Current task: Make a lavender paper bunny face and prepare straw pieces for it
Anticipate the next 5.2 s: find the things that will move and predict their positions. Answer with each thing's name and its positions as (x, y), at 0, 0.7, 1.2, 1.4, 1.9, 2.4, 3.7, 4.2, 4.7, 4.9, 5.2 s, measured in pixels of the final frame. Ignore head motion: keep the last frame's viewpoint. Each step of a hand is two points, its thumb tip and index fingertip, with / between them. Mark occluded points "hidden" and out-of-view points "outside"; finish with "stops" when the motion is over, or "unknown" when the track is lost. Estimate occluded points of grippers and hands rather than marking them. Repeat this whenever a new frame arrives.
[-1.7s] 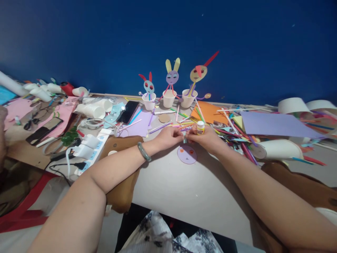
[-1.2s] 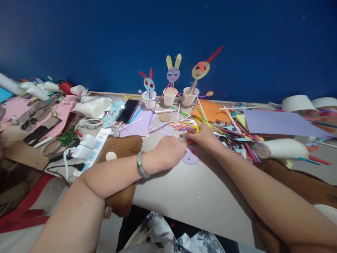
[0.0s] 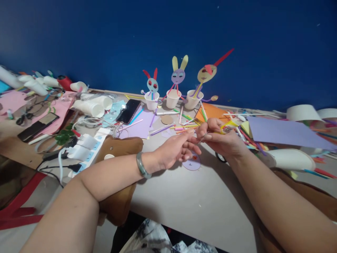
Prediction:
yellow glue stick: (222, 131) (210, 136) (201, 129) (196, 132) (193, 136) (201, 130) (198, 139) (195, 139) (190, 141) stops
light blue paper ear: (195, 134) (193, 132) (185, 141) (182, 144) (180, 145) hidden (183, 146) (183, 146) (183, 146) hidden hidden
left hand: (196, 128)/(197, 143) (190, 135)/(187, 137) (187, 141)/(187, 142) (182, 164)/(182, 164) (179, 162)/(182, 157) (180, 151)/(183, 152) (185, 138)/(180, 116) stops
right hand: (204, 135)/(218, 133) (197, 128)/(210, 133) (186, 138)/(196, 137) (183, 141)/(191, 140) (182, 142)/(188, 140) (188, 134)/(192, 135) (196, 139)/(199, 138) (190, 143)/(190, 140) (187, 145)/(185, 142) stops

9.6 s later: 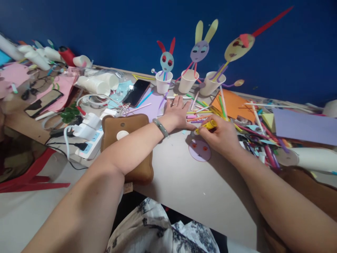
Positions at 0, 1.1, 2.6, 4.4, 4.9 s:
yellow glue stick: (206, 126) (195, 127) (198, 126) (232, 117) (231, 121)
right hand: (199, 129)/(202, 128) (191, 128)/(192, 126) (195, 126)/(197, 125) (218, 122)/(222, 117) (218, 126)/(225, 123)

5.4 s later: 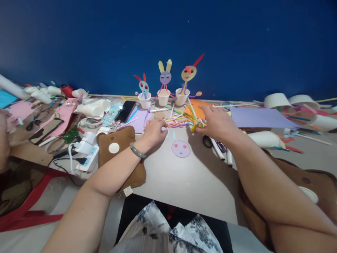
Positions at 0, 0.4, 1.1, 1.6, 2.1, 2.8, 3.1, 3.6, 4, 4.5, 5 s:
lavender paper bunny face: (181, 149) (180, 149) (177, 139) (161, 117) (163, 120) (171, 124) (180, 133) (182, 137) (181, 135) (183, 143) (183, 144)
light blue paper ear: (174, 135) (174, 135) (171, 133) (170, 133) (175, 127) (185, 118) (191, 107) (180, 122) (186, 123) (187, 128) (187, 131)
left hand: (165, 130)/(167, 128) (167, 128)/(168, 127) (179, 137)/(177, 128) (160, 115)/(159, 113) (164, 117)/(162, 117) (172, 121)/(167, 123) (183, 132)/(179, 130) (187, 132)/(181, 132) (183, 134)/(178, 134) (187, 139)/(181, 139) (188, 139)/(180, 142)
right hand: (196, 127)/(197, 110) (182, 144)/(182, 143) (176, 136)/(179, 133) (172, 131)/(171, 129) (171, 132)/(165, 129) (186, 116)/(186, 118) (189, 112)/(192, 115) (181, 121)/(181, 123) (189, 122)/(191, 125) (188, 125)/(191, 126) (189, 129)/(189, 130)

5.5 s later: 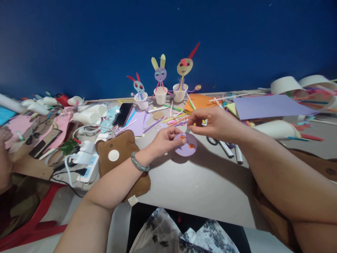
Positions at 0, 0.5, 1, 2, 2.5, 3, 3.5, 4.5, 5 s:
lavender paper bunny face: (186, 145) (185, 144) (184, 144) (180, 127) (180, 128) (184, 143) (185, 148) stops
light blue paper ear: (188, 130) (187, 129) (186, 129) (187, 123) (186, 123) (187, 127) (186, 133) (184, 135) (182, 135)
left hand: (193, 140)/(184, 138) (191, 139)/(186, 137) (190, 139)/(187, 137) (174, 135)/(178, 135) (177, 133)/(179, 136) (186, 137)/(182, 138) (191, 140)/(182, 142) stops
right hand: (190, 127)/(190, 129) (188, 127)/(189, 128) (186, 126)/(185, 121) (192, 129)/(191, 136) (190, 129)/(187, 136) (188, 125)/(188, 116) (187, 131)/(182, 118) (184, 135)/(178, 121) (184, 134)/(177, 121)

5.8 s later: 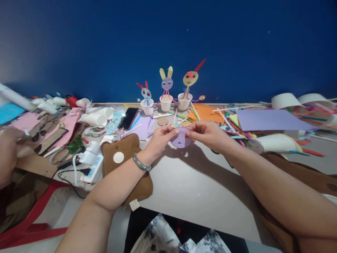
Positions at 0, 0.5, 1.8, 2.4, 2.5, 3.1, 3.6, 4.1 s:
lavender paper bunny face: (181, 138) (178, 138) (167, 130) (168, 130) (168, 130) (176, 138) (177, 141) (177, 142)
light blue paper ear: (176, 124) (173, 126) (159, 120) (159, 120) (160, 120) (167, 125) (169, 128) (169, 129)
light blue paper ear: hidden hidden (179, 137) (179, 138) (180, 131) (185, 128) stops
left hand: (183, 129)/(176, 133) (180, 127)/(174, 132) (170, 125)/(166, 124) (170, 125)/(167, 124) (170, 125)/(167, 124) (182, 132)/(178, 130) (184, 134)/(180, 131) (185, 135)/(180, 132)
right hand: (181, 134)/(189, 134) (178, 135)/(185, 137) (180, 136)/(178, 136) (180, 135)/(181, 137) (181, 130)/(183, 132) (184, 127)/(189, 122) stops

